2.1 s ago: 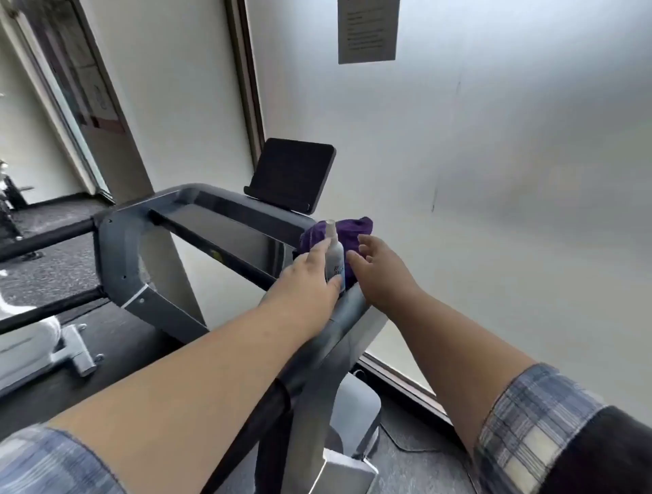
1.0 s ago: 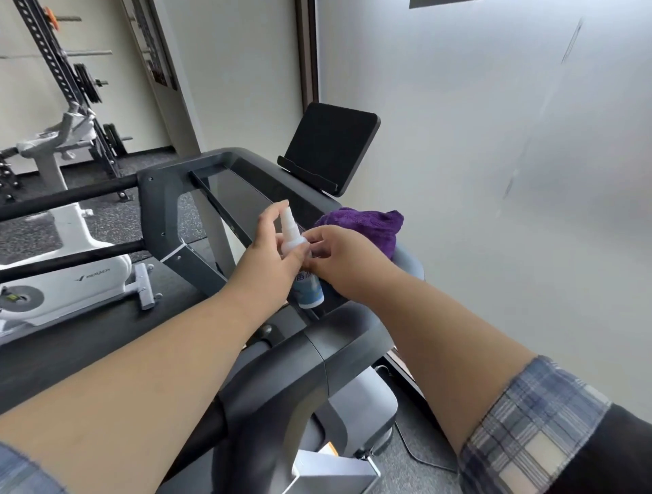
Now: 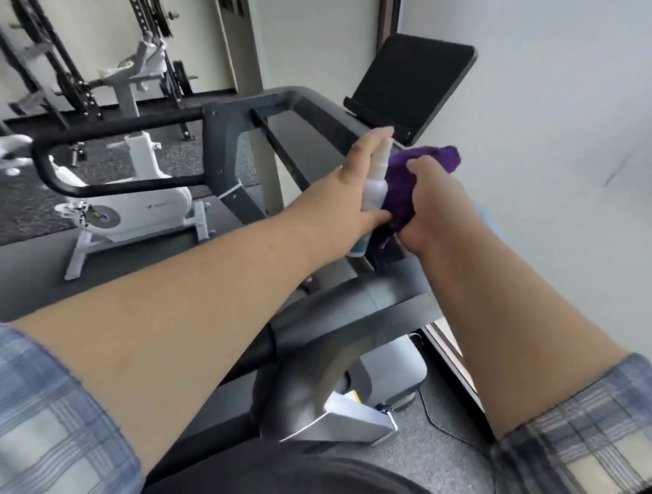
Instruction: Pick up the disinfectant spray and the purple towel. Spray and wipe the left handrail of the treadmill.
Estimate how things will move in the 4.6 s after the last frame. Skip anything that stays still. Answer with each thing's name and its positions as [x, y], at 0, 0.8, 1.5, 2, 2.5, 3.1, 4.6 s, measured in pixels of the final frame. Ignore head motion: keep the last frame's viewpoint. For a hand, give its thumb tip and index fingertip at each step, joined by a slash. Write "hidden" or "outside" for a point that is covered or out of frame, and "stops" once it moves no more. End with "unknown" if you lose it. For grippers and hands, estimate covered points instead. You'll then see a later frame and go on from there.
small white spray bottle: [371, 202] outside outside outside outside outside outside
purple towel: [410, 183] [120, 310] [237, 359] [222, 367] outside outside outside
left hand: [384, 212]/[384, 128] outside outside outside outside outside outside
right hand: [402, 168]/[397, 171] [83, 281]/[66, 299] [184, 422]/[176, 346] [122, 448]/[167, 353] outside outside outside

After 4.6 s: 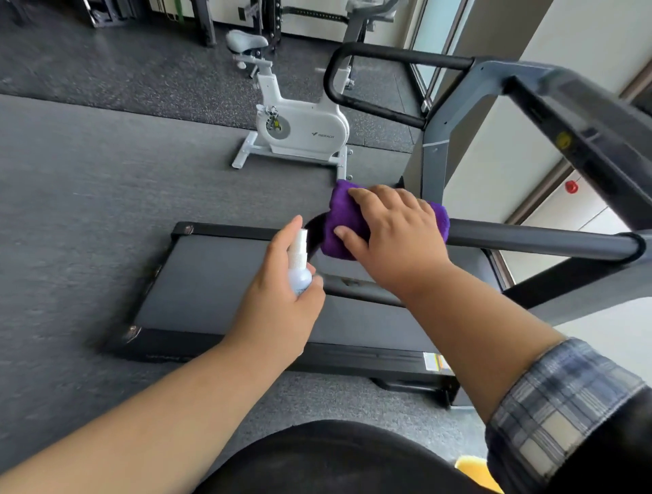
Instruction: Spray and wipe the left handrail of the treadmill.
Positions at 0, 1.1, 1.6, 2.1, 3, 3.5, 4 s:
small white spray bottle: [298, 281] [447, 288] [569, 287] [580, 309] [499, 318] [322, 304] [276, 296]
purple towel: [379, 221] [524, 231] [565, 235] [550, 233] [503, 228] [370, 217] hidden
left hand: [314, 277]/[305, 220] [447, 288]/[480, 232] [554, 287]/[610, 232] [563, 306]/[612, 256] [499, 314]/[516, 260] [337, 299]/[329, 244] [301, 294]/[276, 236]
right hand: [341, 227]/[359, 192] [474, 256]/[488, 208] [523, 257]/[527, 209] [516, 252]/[512, 206] [449, 254]/[460, 201] [320, 243]/[323, 193] unknown

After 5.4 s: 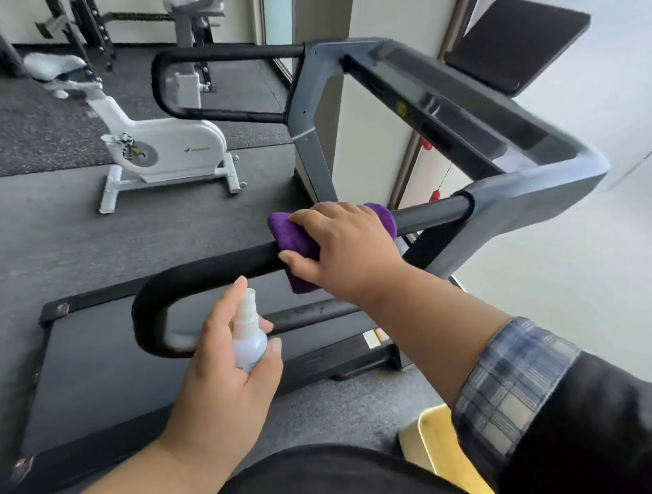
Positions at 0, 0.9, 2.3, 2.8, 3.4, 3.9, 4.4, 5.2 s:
small white spray bottle: [249, 348] [411, 295] [112, 446] [74, 437] [186, 355] [255, 319] [412, 286] [320, 349]
purple towel: [324, 240] [431, 210] [190, 263] [177, 274] [333, 234] [413, 213] [406, 213] [305, 240]
left hand: [277, 350]/[254, 292] [417, 304]/[426, 246] [165, 427]/[100, 371] [135, 423]/[65, 359] [224, 355]/[199, 296] [282, 322]/[266, 263] [423, 293]/[431, 234] [334, 338]/[315, 281]
right hand: [286, 252]/[299, 221] [403, 227]/[400, 197] [142, 329]/[136, 320] [132, 328]/[139, 268] [297, 248]/[315, 215] [400, 205]/[402, 194] [380, 254]/[381, 198] [273, 282]/[257, 224]

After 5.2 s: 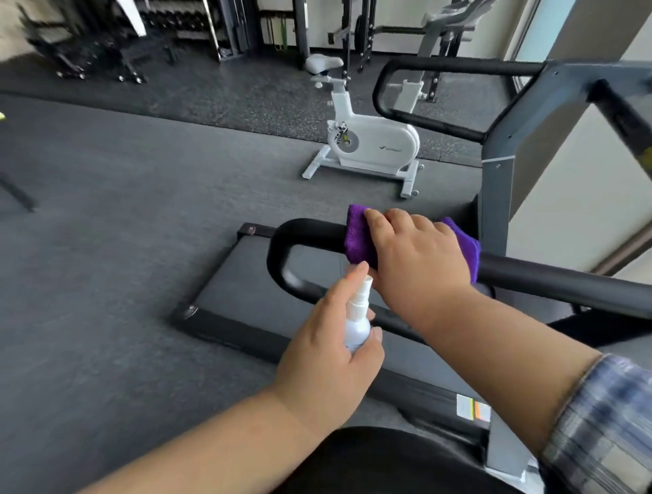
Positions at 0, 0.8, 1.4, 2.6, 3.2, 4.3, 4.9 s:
small white spray bottle: [356, 330] [178, 243] [279, 245] [484, 286] [577, 314] [507, 371] [474, 359]
purple towel: [407, 242] [288, 231] [316, 314] [561, 392] outside [581, 278] [516, 270]
left hand: [378, 334]/[377, 268] [208, 247]/[182, 190] [293, 251]/[302, 197] [479, 289]/[515, 244] [571, 317]/[617, 267] [525, 372]/[537, 307] [494, 358]/[495, 297]
right hand: [359, 262]/[375, 212] [251, 277]/[247, 275] [328, 306]/[322, 282] [578, 386]/[565, 342] outside [523, 317]/[552, 261] [489, 305]/[503, 245]

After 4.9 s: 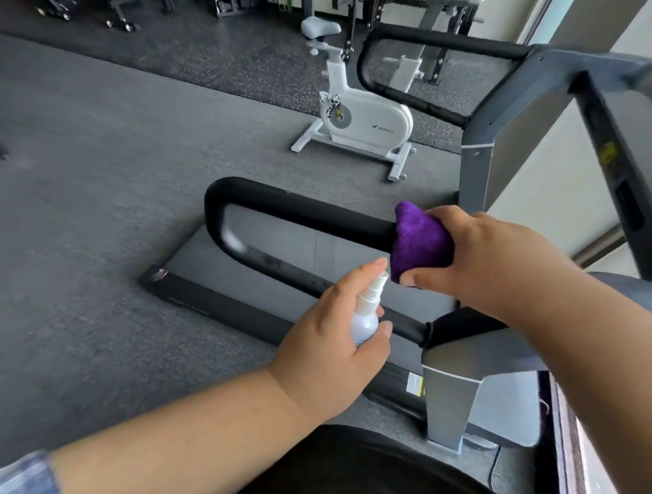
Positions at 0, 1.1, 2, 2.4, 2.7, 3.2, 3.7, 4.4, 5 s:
small white spray bottle: [364, 324] [150, 232] [94, 203] [89, 209] [75, 211] [72, 213] [127, 225] [232, 249] [367, 302]
purple towel: [430, 244] [219, 184] [246, 186] [235, 189] [241, 192] [230, 188] [290, 202] [374, 229] [414, 234]
left hand: [387, 325]/[390, 265] [184, 241]/[164, 181] [129, 213]/[98, 151] [125, 215]/[86, 155] [105, 217]/[82, 158] [104, 221]/[77, 161] [168, 237]/[132, 173] [266, 267]/[256, 202] [394, 322]/[410, 249]
right hand: [394, 276]/[427, 221] [208, 207]/[220, 163] [198, 219]/[198, 205] [187, 216]/[220, 179] [197, 230]/[201, 216] [185, 190]/[216, 176] [258, 174]/[299, 186] [336, 218]/[367, 199] [376, 242]/[398, 204]

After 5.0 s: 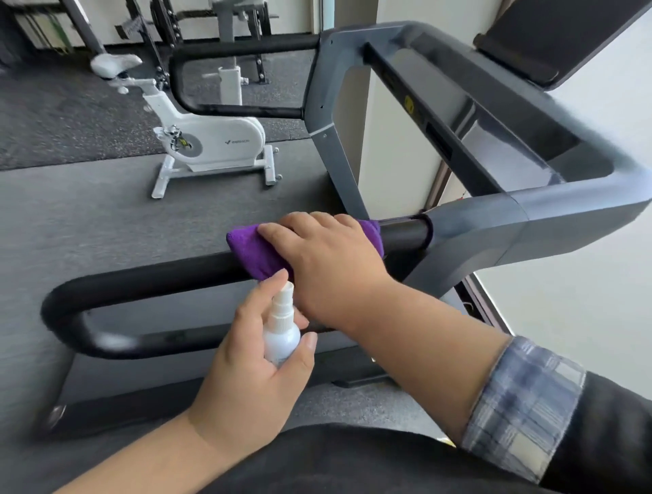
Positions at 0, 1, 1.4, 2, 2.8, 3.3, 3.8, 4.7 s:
small white spray bottle: [281, 341] [333, 359] [347, 364] [264, 378] outside outside outside outside
purple towel: [297, 247] [357, 240] [335, 248] [301, 247] [93, 291] [102, 300] [136, 284] [86, 288]
left hand: [317, 340]/[291, 275] [351, 351]/[343, 299] [370, 355]/[347, 298] [292, 364]/[259, 311] outside outside outside [42, 398]/outside
right hand: [267, 274]/[271, 225] [352, 278]/[338, 211] [339, 285]/[318, 214] [268, 302]/[271, 221] [57, 332]/[52, 278] [59, 363]/[62, 336] [128, 325]/[131, 248] [53, 333]/[57, 282]

